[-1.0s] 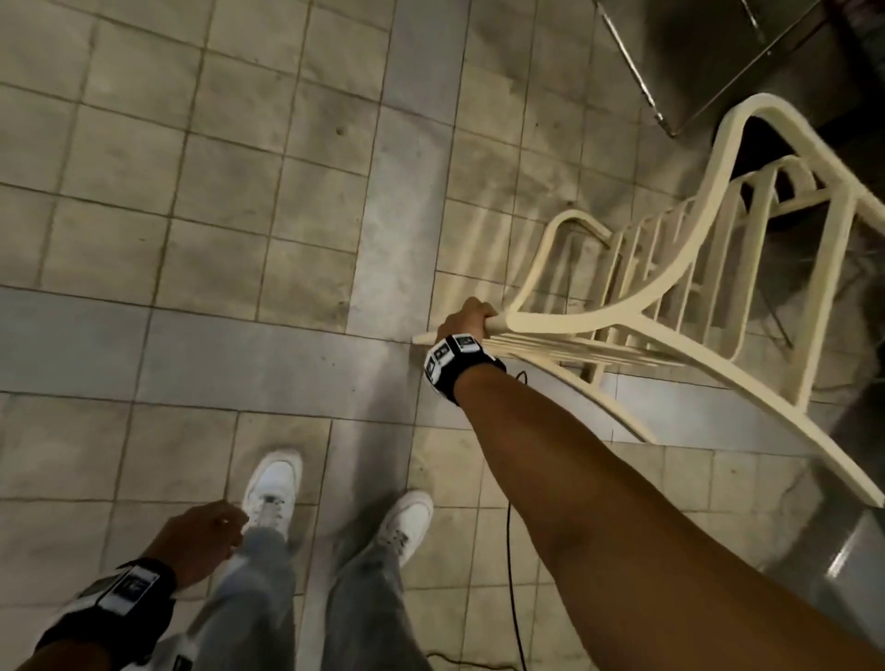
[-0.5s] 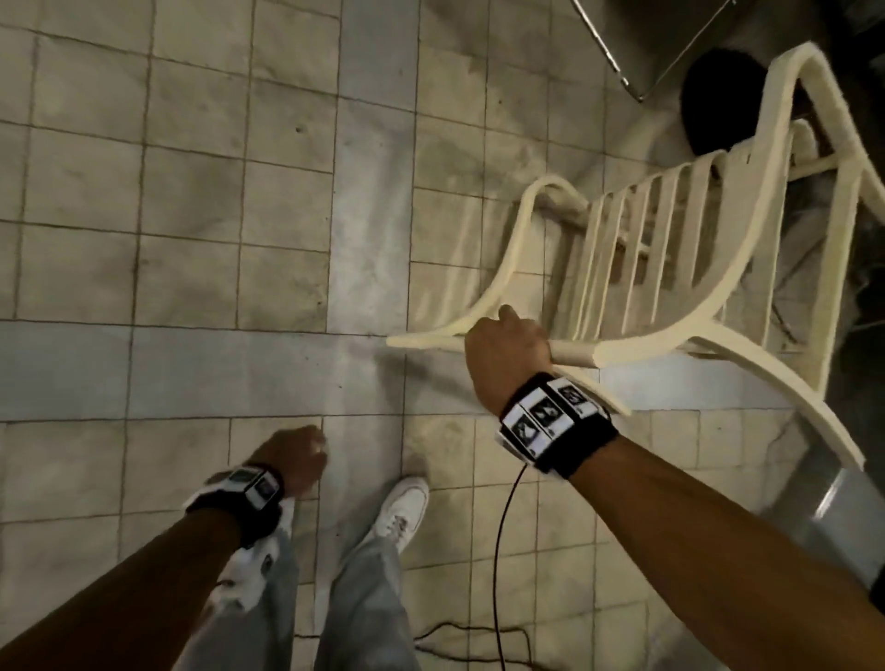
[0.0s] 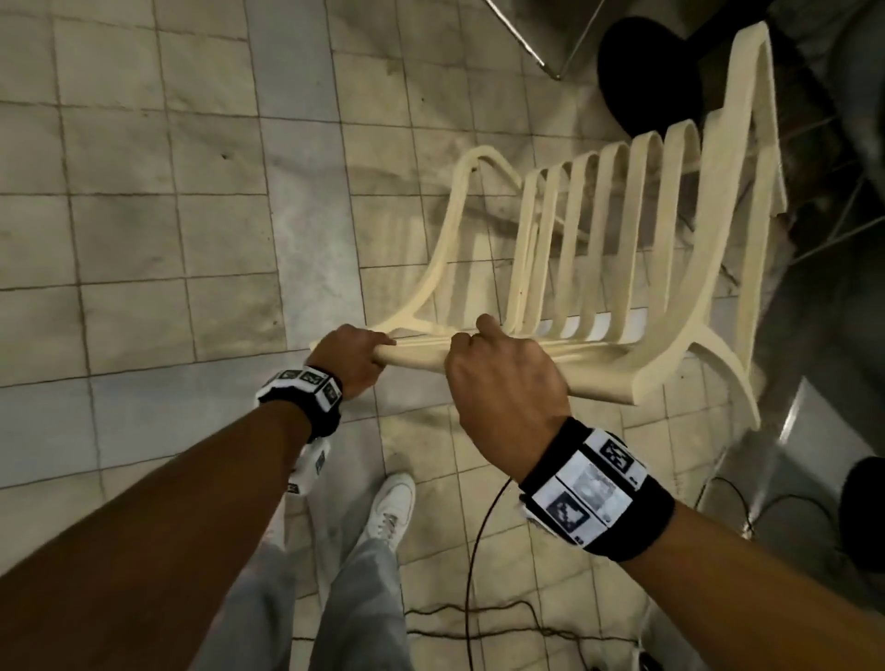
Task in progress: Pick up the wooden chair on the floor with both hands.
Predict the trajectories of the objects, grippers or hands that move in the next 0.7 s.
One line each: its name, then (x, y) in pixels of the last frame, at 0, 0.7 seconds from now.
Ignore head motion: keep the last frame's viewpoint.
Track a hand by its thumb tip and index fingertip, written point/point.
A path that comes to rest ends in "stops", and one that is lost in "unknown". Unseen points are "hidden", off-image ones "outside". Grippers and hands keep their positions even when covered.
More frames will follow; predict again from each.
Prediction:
cream slatted wooden chair: (602, 263) (815, 365)
left hand: (380, 362)/(394, 349) (651, 443)/(614, 412)
right hand: (477, 385)/(469, 382) (831, 552)/(859, 540)

